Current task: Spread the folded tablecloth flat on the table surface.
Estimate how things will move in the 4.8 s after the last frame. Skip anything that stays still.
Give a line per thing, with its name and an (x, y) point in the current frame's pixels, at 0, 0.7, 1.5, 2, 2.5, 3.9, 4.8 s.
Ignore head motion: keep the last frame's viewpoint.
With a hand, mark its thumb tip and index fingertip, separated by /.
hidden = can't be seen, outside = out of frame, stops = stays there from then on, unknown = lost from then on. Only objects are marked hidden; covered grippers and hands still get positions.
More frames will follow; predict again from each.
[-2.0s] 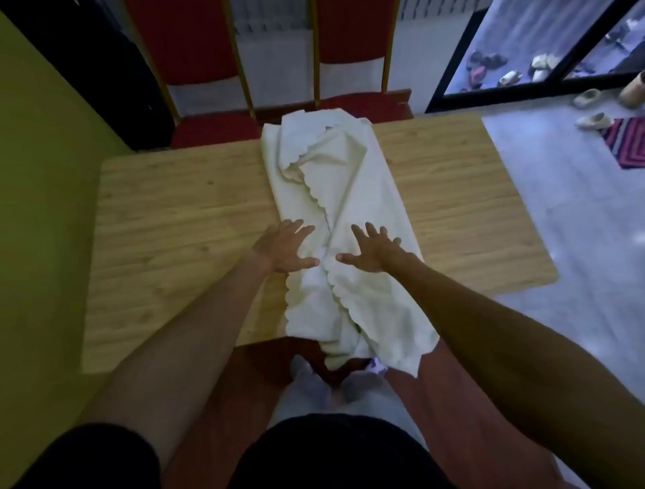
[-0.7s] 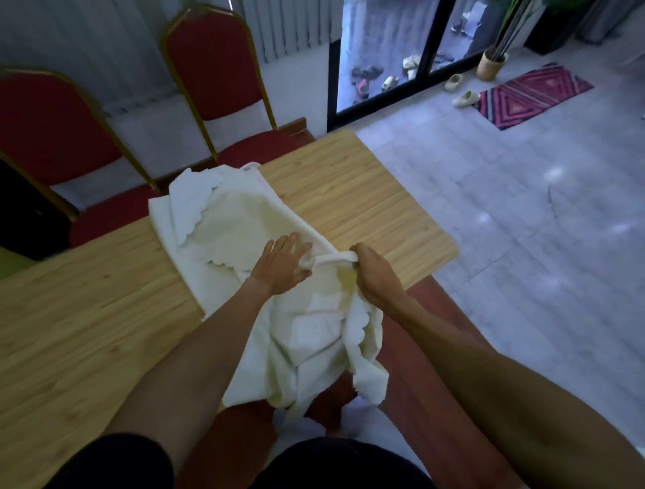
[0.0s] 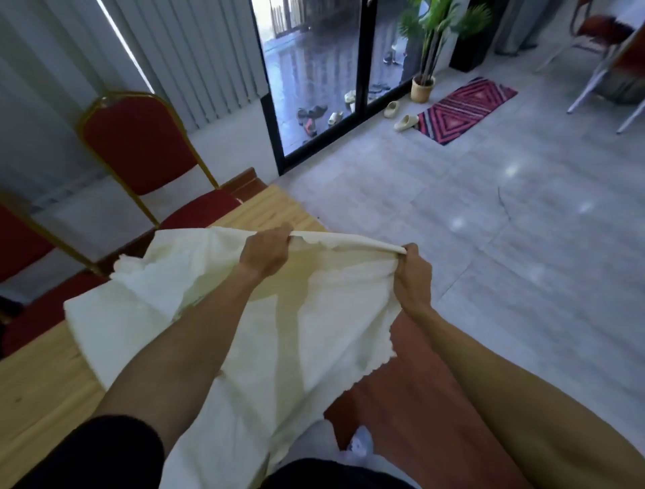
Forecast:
white scalloped tablecloth: (252, 338) (308, 259) (299, 256) (299, 256) (267, 270) (275, 235) (272, 293)
left hand: (287, 235)/(286, 235) (360, 164)/(351, 167) (363, 205)/(352, 203) (304, 247)/(282, 240) (284, 250)/(262, 231) (270, 198)/(260, 202) (288, 430)/(268, 438)
right hand: (407, 257)/(400, 262) (460, 209)/(462, 213) (437, 209)/(439, 194) (341, 223)/(329, 204) (313, 254)/(303, 240) (298, 154)/(293, 154) (283, 324)/(264, 311)

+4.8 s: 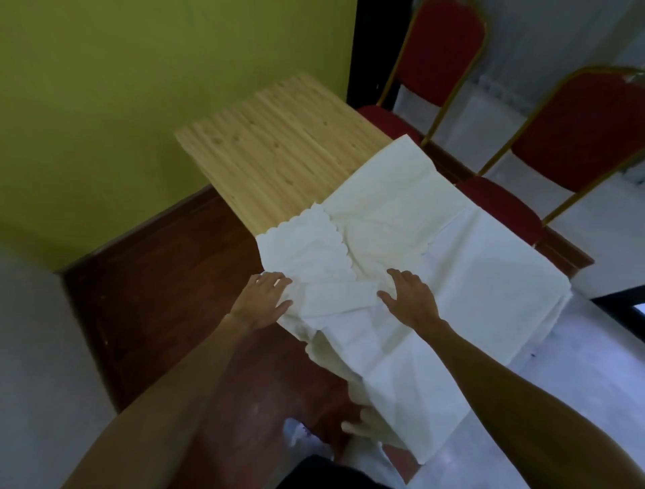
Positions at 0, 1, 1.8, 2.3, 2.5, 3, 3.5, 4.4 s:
white scalloped tablecloth: (413, 282) (379, 260) (268, 169) (258, 153) (259, 150) (314, 189) stops
left hand: (289, 301)/(285, 286) (260, 215)/(257, 217) (135, 127)/(130, 112) (122, 111)/(117, 102) (119, 110)/(113, 103) (141, 91)/(140, 89) (170, 77)/(176, 76) (269, 123)/(282, 111)
right hand: (380, 295)/(392, 275) (331, 196)/(336, 197) (211, 72)/(219, 75) (185, 54)/(194, 57) (182, 53)/(190, 54) (207, 81)/(215, 74) (231, 91)/(247, 86) (328, 128)/(349, 129)

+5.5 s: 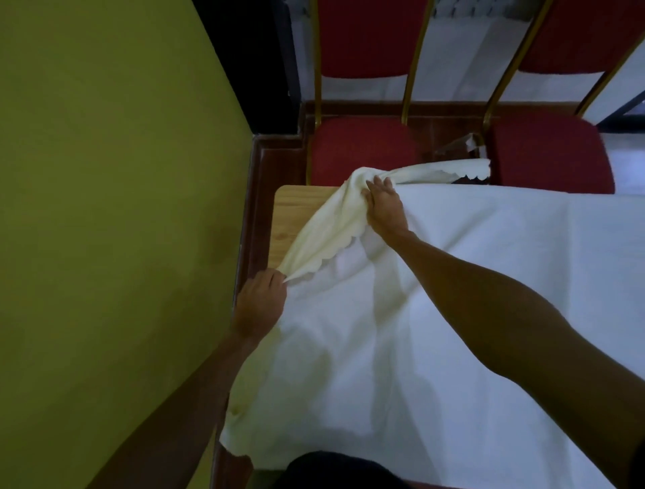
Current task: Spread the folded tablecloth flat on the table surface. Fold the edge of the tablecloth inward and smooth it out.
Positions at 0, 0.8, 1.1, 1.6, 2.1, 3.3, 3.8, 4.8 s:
white scalloped tablecloth: (464, 343) (116, 459) outside outside outside (462, 367) (499, 363) (513, 322)
left hand: (280, 281)/(277, 286) (159, 289)/(157, 297) (154, 301)/(155, 301) (197, 297)/(198, 288) (272, 354)/(276, 324) (293, 333)/(279, 293) (287, 354)/(272, 312) (323, 441)/(316, 394)
right hand: (369, 193)/(369, 185) (203, 139)/(211, 129) (194, 164)/(209, 132) (293, 204)/(301, 183) (354, 319)/(369, 296) (362, 323)/(380, 287) (363, 353)/(377, 311) (380, 415)/(387, 373)

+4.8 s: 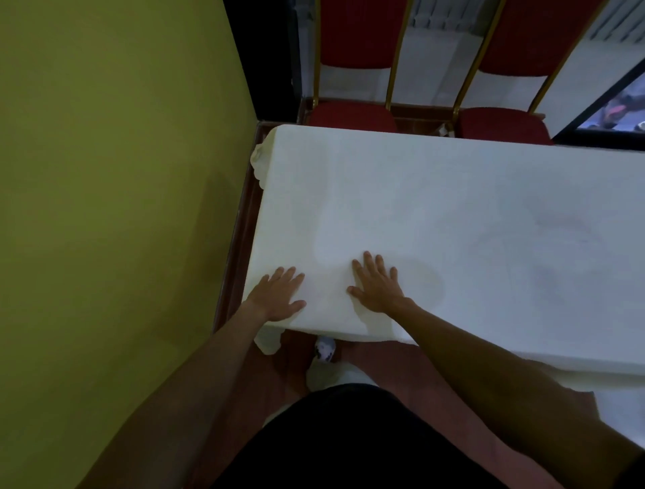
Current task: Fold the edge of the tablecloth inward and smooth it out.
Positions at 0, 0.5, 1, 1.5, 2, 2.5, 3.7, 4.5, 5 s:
white scalloped tablecloth: (453, 242) (453, 242) (453, 242) (453, 242) (453, 242) (453, 242) (453, 242) (453, 242) (490, 246)
left hand: (303, 300)/(300, 272) (359, 357)/(352, 321) (446, 360)/(435, 326) (574, 349)/(551, 318) (615, 291)/(591, 261) (605, 218)/(584, 191) outside outside/(641, 162) outside
right hand: (350, 288)/(358, 261) (473, 354)/(482, 333) (476, 368)/(474, 334) outside outside outside outside outside outside

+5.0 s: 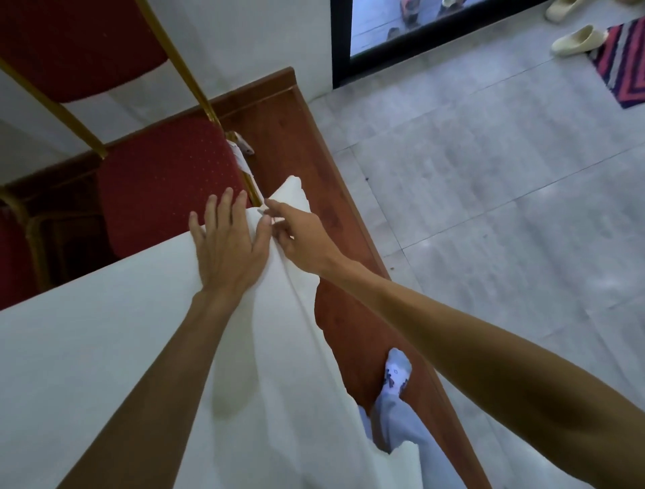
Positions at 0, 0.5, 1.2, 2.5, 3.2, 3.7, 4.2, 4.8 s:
white scalloped tablecloth: (197, 368) (202, 361) (202, 372) (200, 356) (209, 354) (200, 353) (200, 365) (203, 371)
left hand: (264, 216)/(241, 196) (264, 217)/(233, 197) (263, 217)/(232, 196) (264, 218)/(232, 197) (257, 205)/(223, 198) (259, 210)/(218, 191) (257, 209)/(214, 190) (256, 207)/(212, 184)
right hand: (285, 227)/(269, 203) (282, 214)/(267, 196) (318, 228)/(302, 219) (275, 234)/(270, 209) (324, 292)/(317, 262) (331, 268)/(331, 253) (292, 246)/(290, 242) (285, 241)/(285, 227)

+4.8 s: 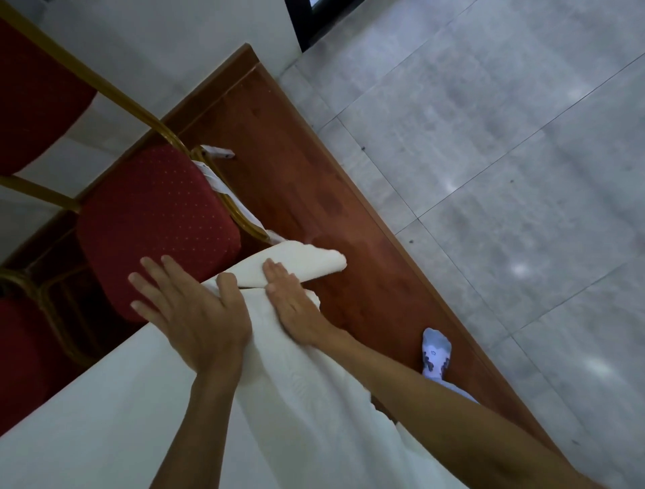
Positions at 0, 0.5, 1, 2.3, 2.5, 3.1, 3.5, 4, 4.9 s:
white scalloped tablecloth: (237, 403) (230, 405) (232, 402) (197, 415) (189, 412) (190, 413) (200, 417) (202, 406) outside
left hand: (217, 274)/(158, 261) (214, 277)/(175, 248) (212, 277)/(172, 248) (216, 278)/(154, 256) (216, 278)/(153, 256) (217, 277)/(155, 257) (215, 276)/(168, 252) (215, 276)/(173, 252) (186, 359)/(151, 322)
right hand: (271, 285)/(269, 263) (256, 287)/(247, 257) (298, 274)/(305, 265) (263, 248)/(266, 255) (223, 249)/(206, 253) (212, 255)/(211, 255) (259, 267)/(259, 233) (257, 259)/(261, 248) (182, 340)/(171, 293)

